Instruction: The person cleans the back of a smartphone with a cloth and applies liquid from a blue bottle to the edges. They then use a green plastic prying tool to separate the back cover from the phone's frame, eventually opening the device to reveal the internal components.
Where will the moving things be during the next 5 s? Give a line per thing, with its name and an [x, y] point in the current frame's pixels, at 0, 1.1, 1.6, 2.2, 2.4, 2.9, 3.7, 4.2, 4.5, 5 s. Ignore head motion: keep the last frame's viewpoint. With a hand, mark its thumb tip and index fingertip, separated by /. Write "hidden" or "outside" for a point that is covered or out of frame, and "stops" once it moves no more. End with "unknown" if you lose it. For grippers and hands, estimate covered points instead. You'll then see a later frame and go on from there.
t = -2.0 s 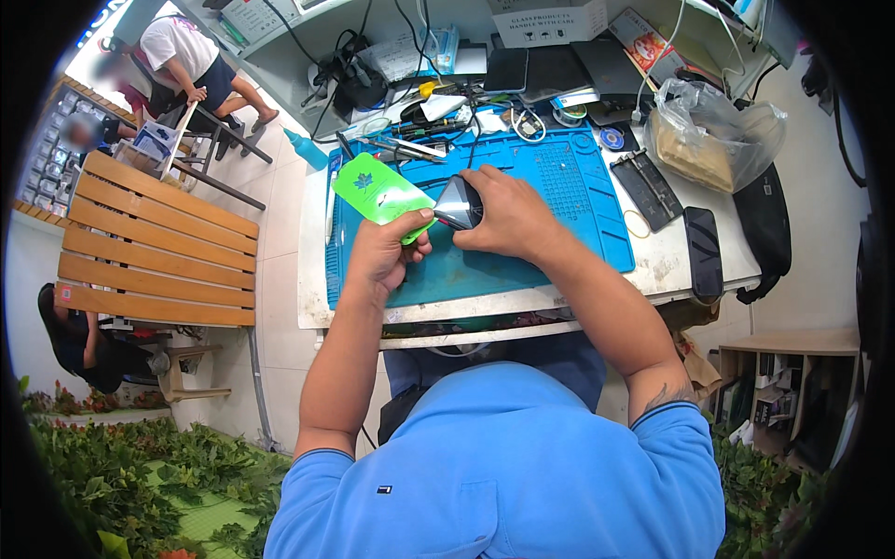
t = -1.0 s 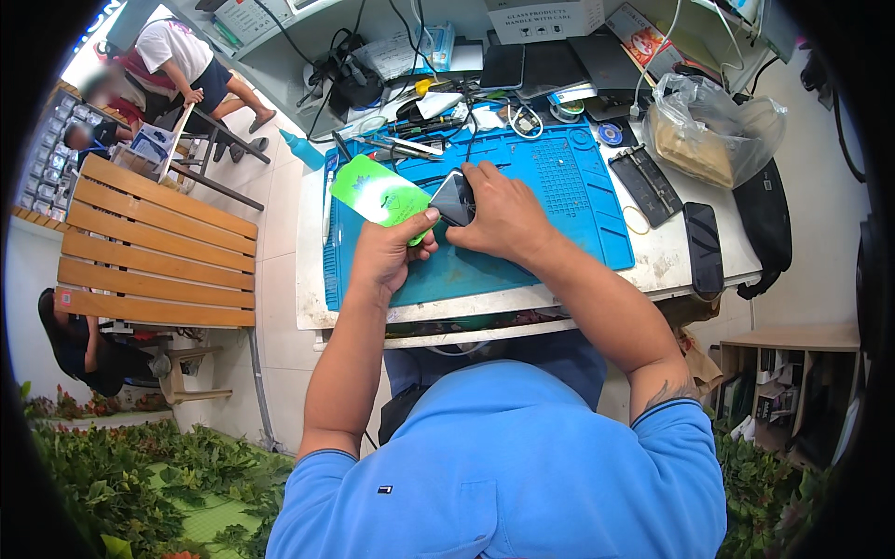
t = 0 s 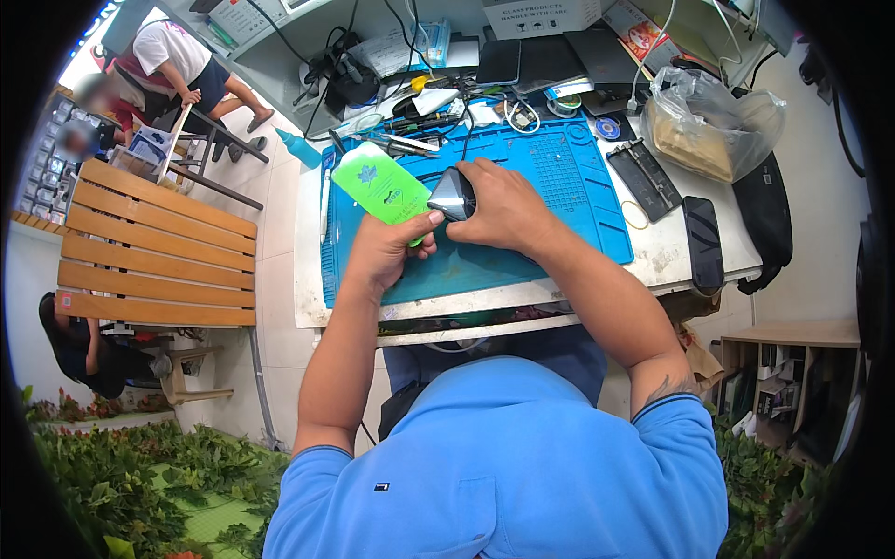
black smartphone with logo on back: [453, 196] [447, 184] [441, 189] [439, 179] [435, 184] [431, 182] [435, 172] [432, 176] [438, 167] [433, 177]
left hand: [439, 215]/[429, 212] [444, 210]/[436, 208] [432, 212]/[424, 206] [425, 197]/[417, 196] [423, 205]/[414, 199] [426, 208]/[417, 200] [438, 205]/[427, 199] [437, 209]/[427, 202] [447, 207]/[437, 204] [429, 206]/[420, 189]
right hand: [456, 227]/[465, 173] [461, 231]/[456, 145] [468, 242]/[448, 148] [464, 241]/[446, 140] [466, 244]/[444, 146] [462, 239]/[441, 144] [459, 232]/[451, 137] [461, 232]/[446, 137] [451, 229]/[460, 130] [460, 243]/[439, 138]

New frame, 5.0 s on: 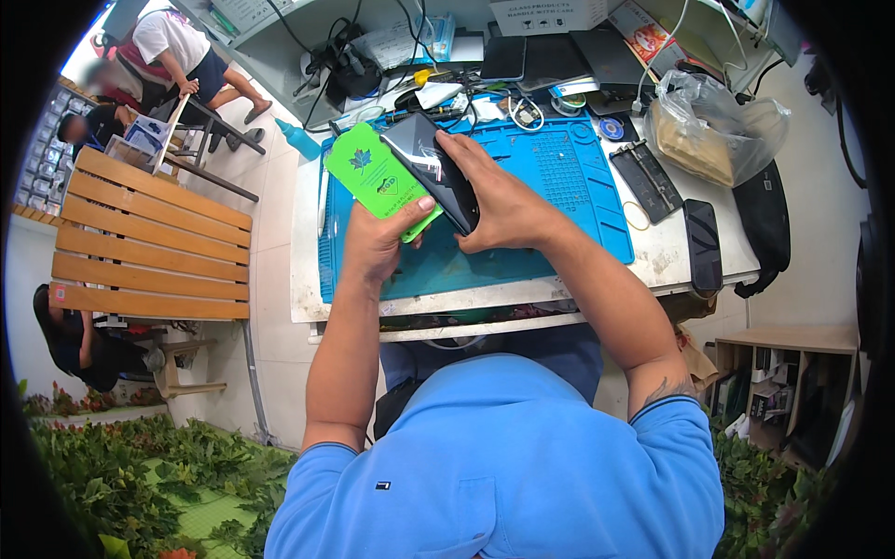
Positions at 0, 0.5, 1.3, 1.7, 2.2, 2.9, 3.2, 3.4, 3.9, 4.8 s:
green plastic prying card: [379, 177] [374, 189] [376, 184] [378, 180] [381, 181] [398, 178] [394, 183] [393, 189] [396, 184] [400, 179]
black smartphone with logo on back: [435, 172] [423, 158] [432, 157] [425, 161] [424, 159] [440, 153] [435, 158] [439, 155] [436, 164] [461, 160]
left hand: [430, 201]/[422, 183] [422, 199]/[410, 191] [426, 197]/[411, 182] [424, 205]/[411, 187] [428, 202]/[413, 187] [454, 204]/[440, 194] [454, 212]/[442, 198] stops
right hand: [460, 240]/[442, 132] [442, 233]/[444, 128] [442, 235]/[449, 124] [448, 237]/[436, 127] [444, 230]/[441, 123] [450, 228]/[457, 116] [457, 234]/[450, 124] [453, 230]/[456, 120] [462, 236]/[444, 129] [458, 163]/[451, 141]

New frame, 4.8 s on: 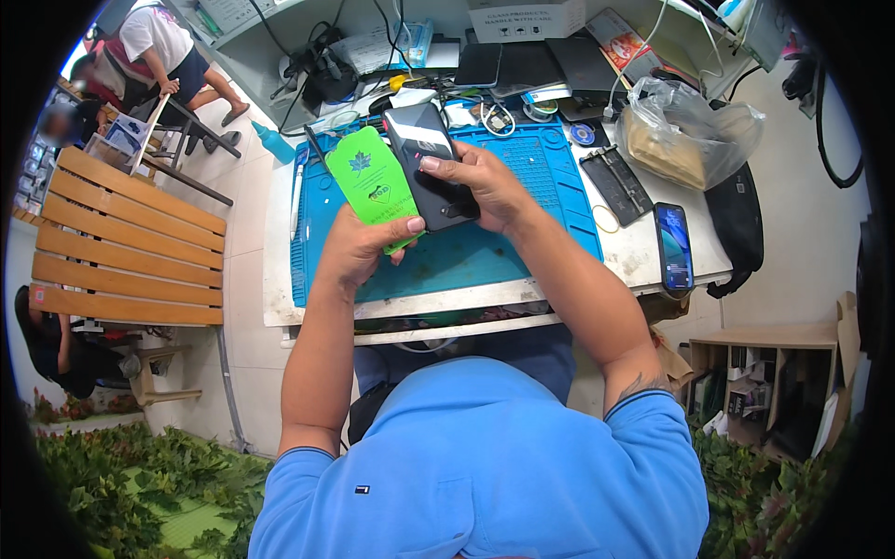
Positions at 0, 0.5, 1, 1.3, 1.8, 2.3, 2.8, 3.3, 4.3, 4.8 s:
black smartphone with logo on back: [432, 165] [438, 160] [461, 147] [450, 150] [471, 142] [468, 140] [483, 139] [479, 138] [489, 140] [497, 140]
left hand: [422, 218]/[413, 204] [426, 223]/[418, 200] [429, 200]/[421, 196] [427, 210]/[417, 187] [433, 199]/[421, 193] [432, 205]/[422, 184] [440, 195]/[429, 190] [439, 199]/[426, 185] [442, 193]/[429, 183] [445, 190]/[435, 189]
right hand: [429, 167]/[423, 146] [436, 165]/[418, 154] [451, 141]/[439, 130] [458, 128]/[431, 131] [489, 119]/[448, 121] [504, 108]/[441, 121] [514, 119]/[455, 124] [521, 109]/[459, 116] [526, 115]/[468, 108] [529, 119]/[476, 109]

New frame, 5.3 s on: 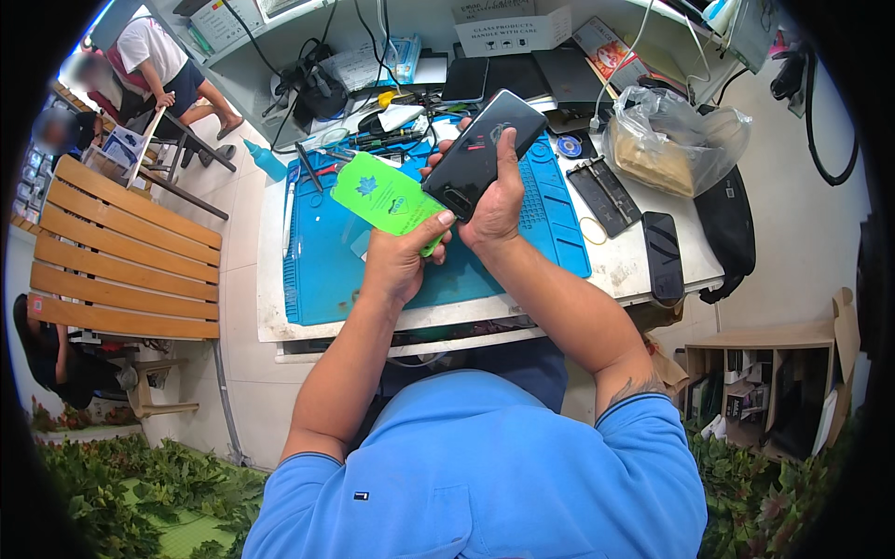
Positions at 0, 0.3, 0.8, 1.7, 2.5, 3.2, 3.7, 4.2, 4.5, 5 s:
green plastic prying card: [389, 200] [395, 203] [394, 211] [360, 217] [305, 193] [309, 184] [323, 177] [322, 180] stops
black smartphone with logo on back: [484, 154] [484, 153] [493, 150] [479, 185] [429, 213] [435, 222] [442, 222] [435, 219] stops
left hand: [449, 217]/[439, 207] [457, 221]/[448, 212] [444, 211]/[441, 206] [397, 197]/[401, 193] [355, 188]/[351, 182] [363, 199]/[361, 186] [368, 211]/[367, 192] stops
right hand: [518, 132]/[465, 124] [513, 131]/[466, 125] [501, 137]/[473, 124] [431, 186]/[468, 131] [445, 154]/[387, 189] [438, 165]/[390, 204] [440, 167]/[398, 210] [436, 164]/[391, 203] stops

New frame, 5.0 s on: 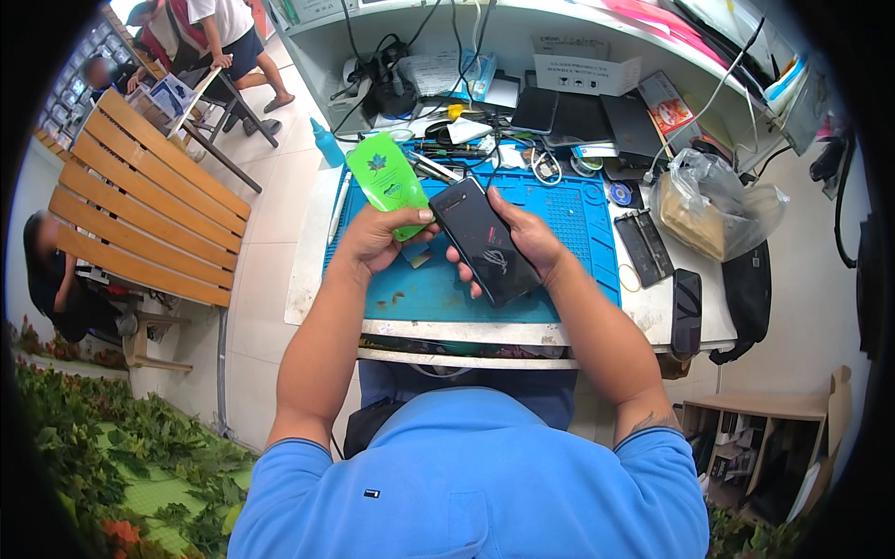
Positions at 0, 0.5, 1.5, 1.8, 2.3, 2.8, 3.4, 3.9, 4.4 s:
green plastic prying card: [387, 182] [386, 186] [401, 188] [398, 194] [400, 194] [397, 206] [404, 208] [402, 201] [392, 160]
black smartphone with logo on back: [484, 240] [480, 240] [489, 234] [488, 232] [487, 231] [487, 227] [492, 222] [493, 218] [488, 228]
left hand: [428, 211]/[428, 201] [429, 211]/[428, 200] [444, 206]/[444, 197] [449, 210]/[445, 198] [452, 211]/[445, 201] [457, 204]/[451, 202] [453, 214]/[449, 207] [450, 204]/[446, 199] [420, 193]/[423, 193]
right hand: [496, 187]/[445, 218] [493, 186]/[442, 215] [501, 182]/[454, 207] [502, 183]/[454, 207] [505, 179]/[457, 204] [510, 176]/[464, 194] [512, 174]/[469, 188] [524, 171]/[468, 183] [506, 181]/[454, 200]

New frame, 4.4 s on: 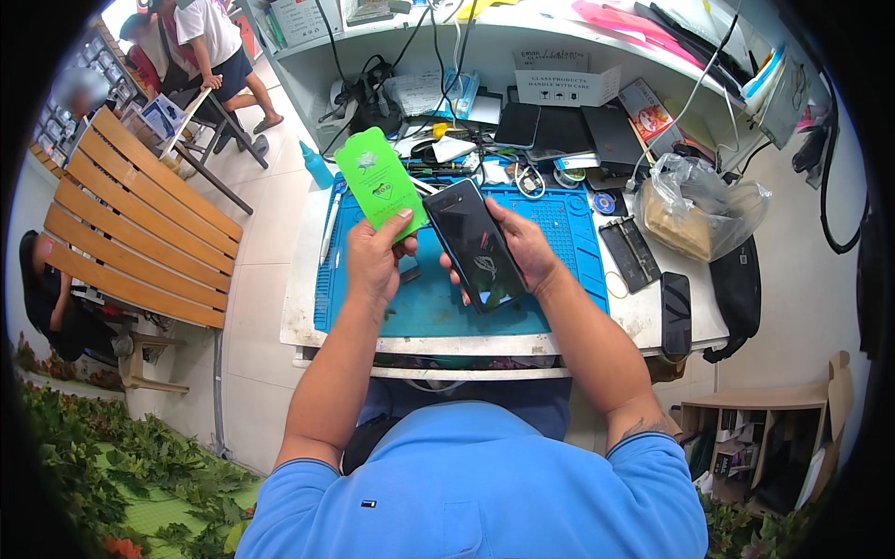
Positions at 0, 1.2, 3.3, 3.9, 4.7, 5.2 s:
green plastic prying card: [380, 182] [427, 167] [419, 221] [425, 196] stops
black smartphone with logo on back: [475, 245] [466, 282] [493, 223] stops
left hand: [408, 213]/[411, 213] [428, 213]/[438, 209] [395, 247]/[365, 211] [468, 229]/[463, 221] [457, 228]/[454, 219] [447, 226]/[451, 218]
right hand: [491, 198]/[441, 219] [465, 238]/[429, 270] [478, 190]/[469, 196] [477, 203]/[472, 203] [491, 210]/[478, 207] [529, 175]/[478, 178]

